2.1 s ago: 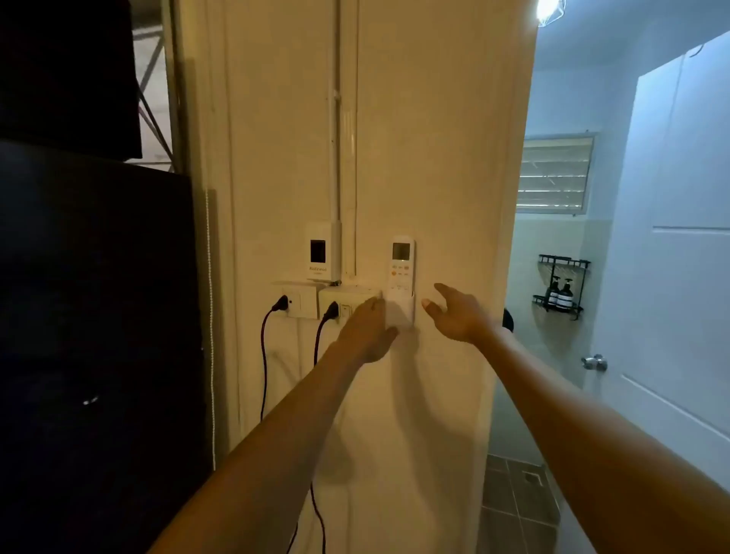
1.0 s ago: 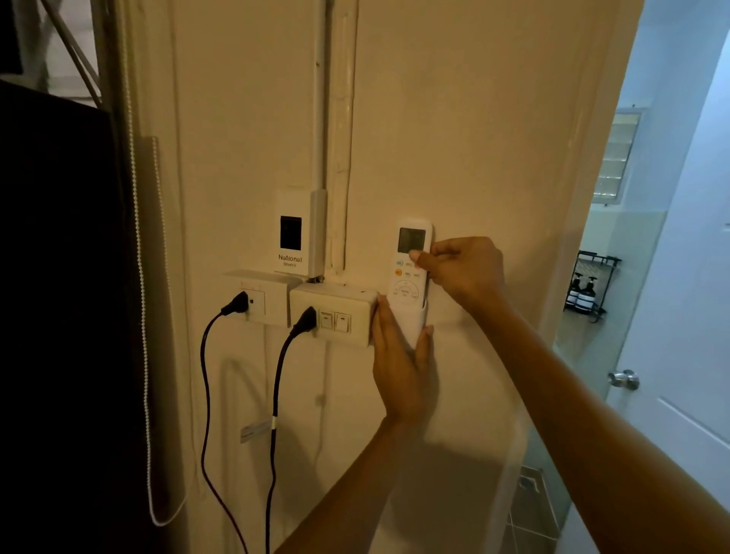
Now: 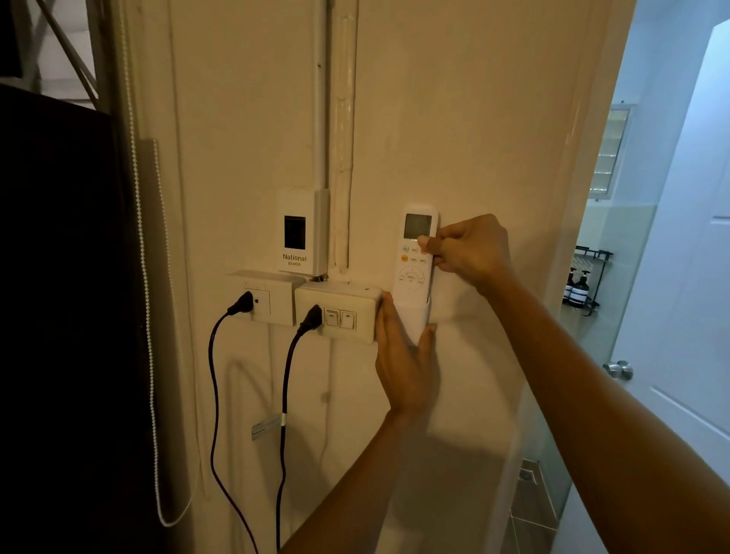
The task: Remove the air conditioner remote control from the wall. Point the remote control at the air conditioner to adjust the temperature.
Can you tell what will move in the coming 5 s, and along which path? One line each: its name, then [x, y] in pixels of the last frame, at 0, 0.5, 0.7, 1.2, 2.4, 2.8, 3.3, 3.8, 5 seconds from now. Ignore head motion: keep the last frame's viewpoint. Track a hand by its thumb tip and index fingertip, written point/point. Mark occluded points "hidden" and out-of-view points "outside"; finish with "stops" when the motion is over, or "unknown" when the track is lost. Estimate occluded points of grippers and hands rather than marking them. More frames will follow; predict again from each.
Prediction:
white AUX air conditioner remote: [414, 267] [422, 239] [429, 243] [422, 279] [109, 499] hidden hidden hidden hidden
left hand: [433, 323]/[384, 293] [434, 325]/[385, 293] [428, 324]/[390, 289] [409, 278]/[409, 271] [88, 467]/[113, 451] unknown
right hand: [416, 238]/[429, 244] [428, 209]/[440, 213] [435, 212]/[445, 216] [424, 248]/[429, 253] [182, 423]/[197, 383] unknown

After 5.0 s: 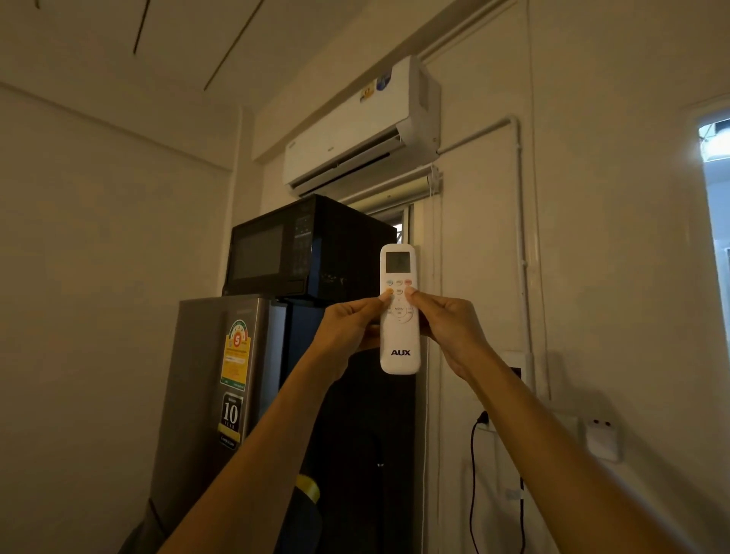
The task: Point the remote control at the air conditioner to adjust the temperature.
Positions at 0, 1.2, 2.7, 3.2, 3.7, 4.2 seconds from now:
white AUX air conditioner remote: [399, 308] [392, 267] [389, 270] [384, 268] stops
left hand: [388, 296]/[395, 303] [377, 255]/[386, 263] [375, 258]/[383, 265] [368, 256]/[377, 265] stops
right hand: [407, 292]/[407, 298] [401, 250]/[401, 258] [398, 253]/[398, 261] [391, 252]/[391, 261] stops

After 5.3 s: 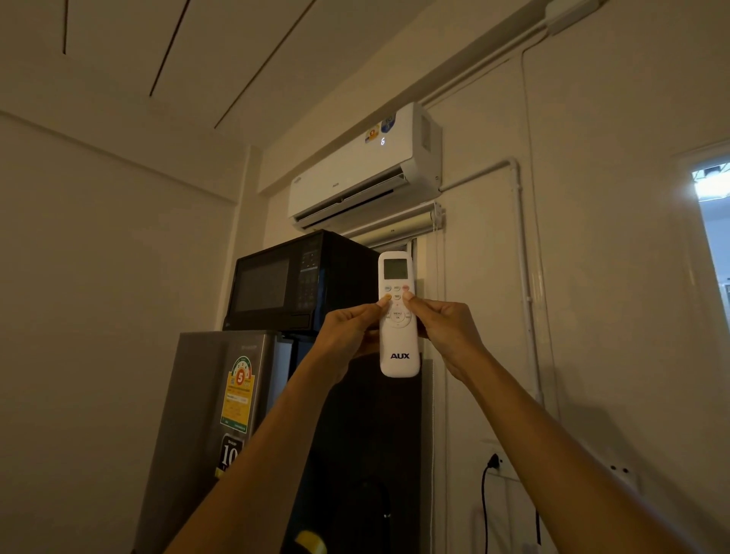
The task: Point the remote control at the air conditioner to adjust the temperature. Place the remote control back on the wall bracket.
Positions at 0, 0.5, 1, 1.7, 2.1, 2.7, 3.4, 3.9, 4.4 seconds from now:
white AUX air conditioner remote: [398, 314] [400, 317] [410, 353] [491, 449] [544, 459] [608, 466] [643, 458] [633, 432] [615, 434]
left hand: [384, 302]/[392, 309] [387, 304]/[396, 311] [395, 341]/[408, 342] [478, 438]/[487, 440] [535, 445]/[543, 448] [599, 457]/[606, 457] [621, 486]/[608, 468] [644, 501]/[595, 470] [644, 501]/[598, 471]
right hand: [405, 298]/[405, 305] [408, 301]/[406, 307] [420, 337]/[415, 335] [500, 434]/[491, 427] [552, 450]/[545, 438] [616, 462]/[611, 453] [650, 456]/[646, 451] [640, 430]/[641, 425] [618, 430]/[622, 425]

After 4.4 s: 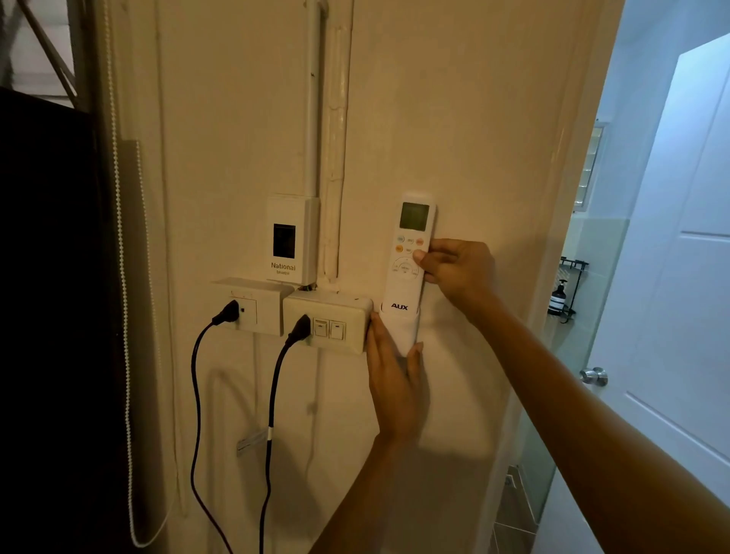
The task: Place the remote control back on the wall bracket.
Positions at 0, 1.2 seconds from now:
white AUX air conditioner remote: [407, 259] [401, 290]
right hand: [413, 254]/[419, 246] [410, 285]/[420, 285]

